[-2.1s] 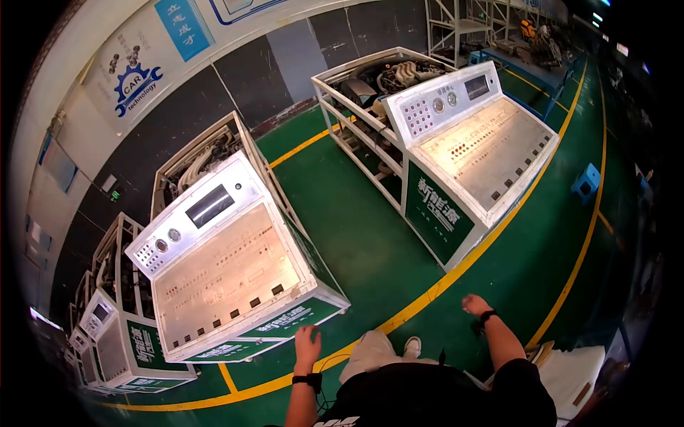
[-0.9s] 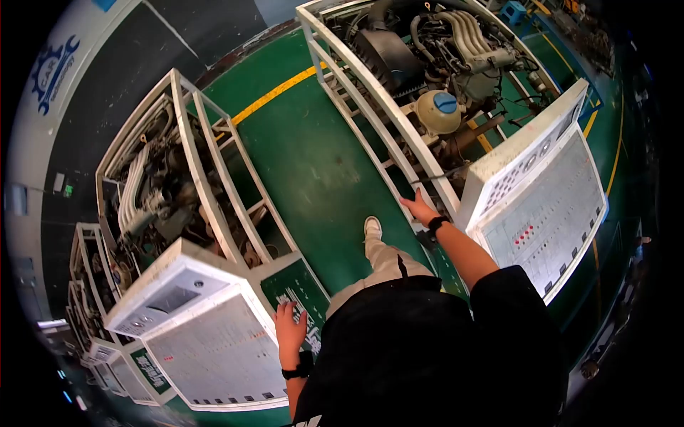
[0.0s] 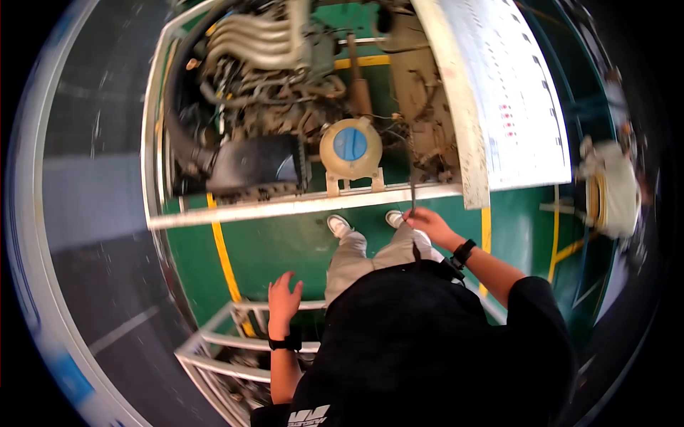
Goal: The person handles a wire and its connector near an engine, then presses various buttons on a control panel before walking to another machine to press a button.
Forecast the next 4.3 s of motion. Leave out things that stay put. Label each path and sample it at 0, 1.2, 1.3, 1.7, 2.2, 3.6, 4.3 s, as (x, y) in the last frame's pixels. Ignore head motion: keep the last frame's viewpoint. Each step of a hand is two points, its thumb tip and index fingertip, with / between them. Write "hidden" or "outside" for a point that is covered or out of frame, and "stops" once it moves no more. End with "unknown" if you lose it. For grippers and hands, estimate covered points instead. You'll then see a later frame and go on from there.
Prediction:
black sleeved wire with connector: (413, 184) (381, 198) (385, 200) (396, 198) (420, 234) (367, 253) (360, 274)
left hand: (300, 284)/(292, 274) (389, 206)/(385, 205) (390, 211)/(384, 211) (399, 222)/(393, 222) (403, 260)/(400, 255) (340, 234)/(345, 218) (346, 286)/(349, 280)
right hand: (411, 220)/(407, 216) (426, 252)/(420, 245) (431, 257)/(427, 249) (433, 285)/(433, 277) (420, 254)/(418, 247) (383, 293)/(381, 281) (354, 299)/(357, 286)

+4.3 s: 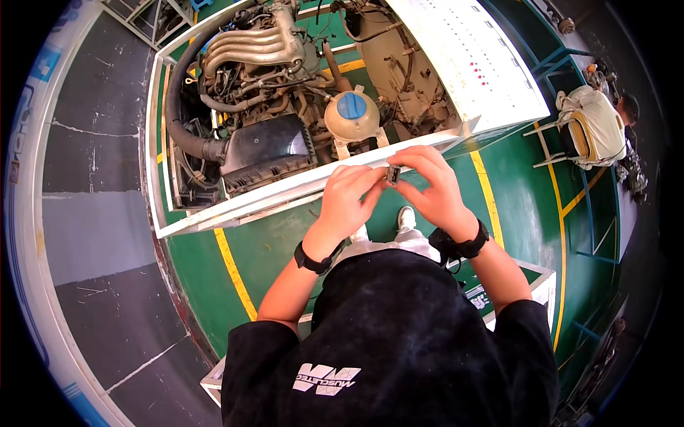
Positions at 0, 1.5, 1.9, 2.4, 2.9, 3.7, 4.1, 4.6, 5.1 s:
black sleeved wire with connector: (391, 177) (404, 214) (410, 213) (414, 194) (418, 188) (421, 200) (420, 194) (420, 172) (416, 185)
left hand: (382, 184)/(385, 171) (411, 197)/(414, 190) (417, 195)/(418, 188) (417, 167)/(415, 162) (421, 164)/(419, 158) (423, 181)/(417, 172) (421, 175)/(416, 168) (414, 175)/(413, 166) (414, 176)/(417, 173)
right hand: (395, 184)/(395, 160) (394, 162)/(401, 151) (395, 159)/(399, 149) (443, 146)/(437, 129) (444, 152)/(436, 131) (439, 149)/(436, 136) (459, 142)/(445, 128) (440, 158)/(435, 145) (432, 161)/(430, 148)

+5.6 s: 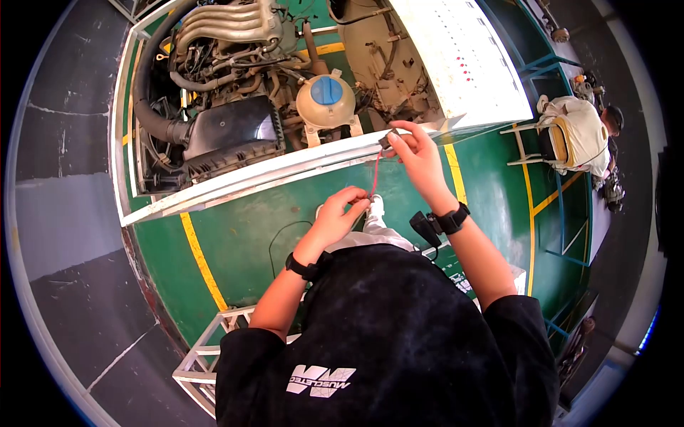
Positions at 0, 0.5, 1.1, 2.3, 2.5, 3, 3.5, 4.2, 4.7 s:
black sleeved wire with connector: (373, 190) (343, 181) (345, 181) (367, 165) (372, 159) (370, 133) (370, 115) hidden hidden
left hand: (365, 201)/(367, 200) (336, 188)/(337, 185) (330, 201)/(327, 190) (350, 205)/(349, 195) (342, 210)/(341, 200) (351, 173)/(351, 166) (365, 140)/(361, 134) (391, 117)/(390, 108) (396, 102)/(396, 102)
right hand: (390, 139)/(392, 125) (342, 190)/(341, 180) (346, 162)/(346, 163) (369, 155)/(366, 160) (380, 135)/(375, 141) (358, 189)/(354, 184) (415, 174)/(410, 169) (444, 96)/(456, 68) (430, 85)/(451, 65)

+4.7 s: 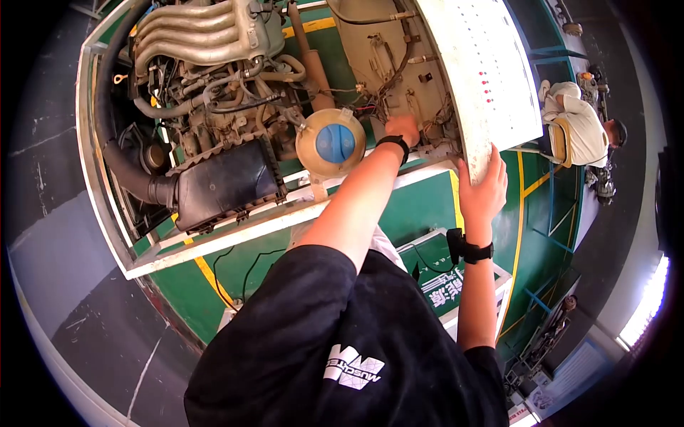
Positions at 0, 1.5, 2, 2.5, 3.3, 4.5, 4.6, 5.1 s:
left hand: (410, 134)/(409, 130) (418, 145)/(416, 138) (405, 144)/(406, 138) (410, 150)/(409, 135) (409, 159)/(407, 143) (226, 214)/(226, 149) (227, 213)/(225, 148) (262, 196)/(255, 185)
right hand: (465, 161)/(494, 142) (464, 161)/(494, 144) (464, 161)/(494, 144) (467, 160)/(495, 144) (469, 162)/(496, 145) (468, 168)/(497, 150) (468, 169)/(498, 151) (476, 179)/(506, 158)

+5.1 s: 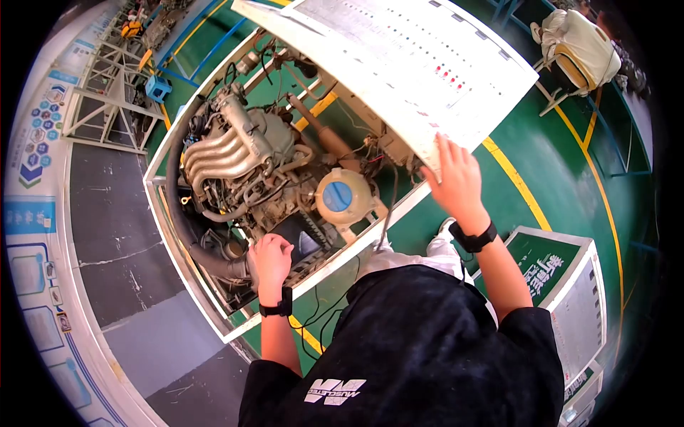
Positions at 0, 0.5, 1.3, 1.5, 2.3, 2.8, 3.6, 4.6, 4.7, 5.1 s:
left hand: (293, 249)/(285, 244) (439, 202)/(431, 170) (455, 139)/(440, 95) (457, 135)/(438, 95) (410, 138)/(402, 154) (415, 125)/(408, 143) stops
right hand: (430, 169)/(442, 134) (523, 202)/(521, 191) (540, 166)/(535, 159) (516, 131)/(501, 116) (444, 134)/(404, 96) (442, 135)/(401, 96) (418, 112)/(392, 85) (407, 101)/(393, 80) (409, 101)/(393, 82) (413, 95)/(393, 82)

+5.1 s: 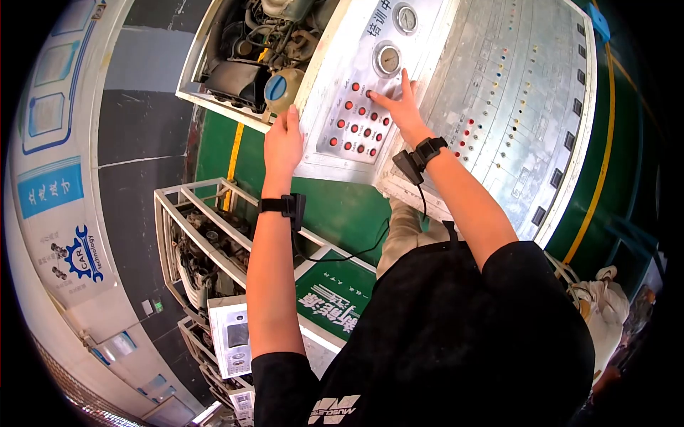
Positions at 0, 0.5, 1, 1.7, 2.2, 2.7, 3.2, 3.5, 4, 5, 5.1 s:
right hand: (369, 94)/(404, 73) (361, 147)/(382, 151) (349, 149)/(371, 156) (356, 131)/(371, 143) (362, 116)/(373, 131) (370, 96)/(381, 113) (368, 93)/(376, 111) (364, 148)/(381, 159) (363, 151)/(380, 162) (374, 130)/(374, 140) (379, 124)/(376, 135)

